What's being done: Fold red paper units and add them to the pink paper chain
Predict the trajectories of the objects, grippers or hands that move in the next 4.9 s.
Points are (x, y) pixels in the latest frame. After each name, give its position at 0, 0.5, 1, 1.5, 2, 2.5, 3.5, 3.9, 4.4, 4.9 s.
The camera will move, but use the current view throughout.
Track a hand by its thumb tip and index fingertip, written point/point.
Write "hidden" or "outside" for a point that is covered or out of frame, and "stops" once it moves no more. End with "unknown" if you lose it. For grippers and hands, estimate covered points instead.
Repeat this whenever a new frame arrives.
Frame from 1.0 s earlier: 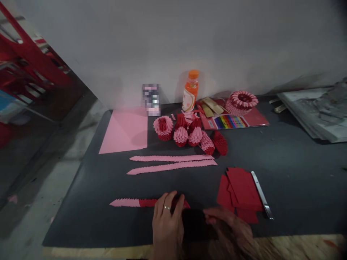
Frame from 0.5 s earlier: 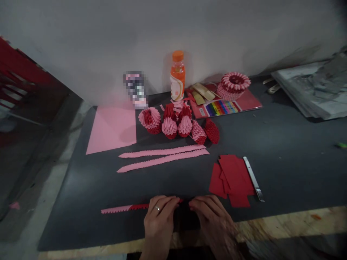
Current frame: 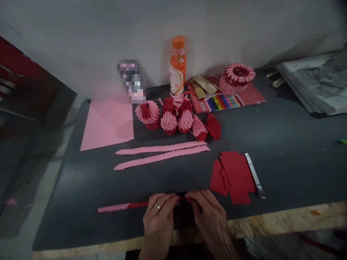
small folded red paper unit: (186, 198) (186, 198) (184, 196) (197, 198) (186, 197) (185, 196) hidden hidden hidden hidden
right hand: (196, 195)/(185, 200) (196, 195)/(185, 200) (194, 193)/(181, 197) (194, 196)/(190, 200) (193, 192)/(183, 197) (192, 190)/(181, 196) (194, 192)/(182, 197) (193, 194)/(183, 198) (193, 191)/(182, 197) (194, 194)/(182, 197)

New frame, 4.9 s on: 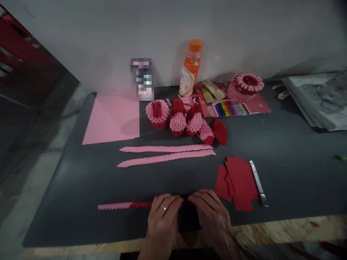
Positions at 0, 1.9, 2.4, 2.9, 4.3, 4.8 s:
pink and red paper chain: (141, 204) hidden (142, 214) (137, 213) (141, 207) (139, 209)

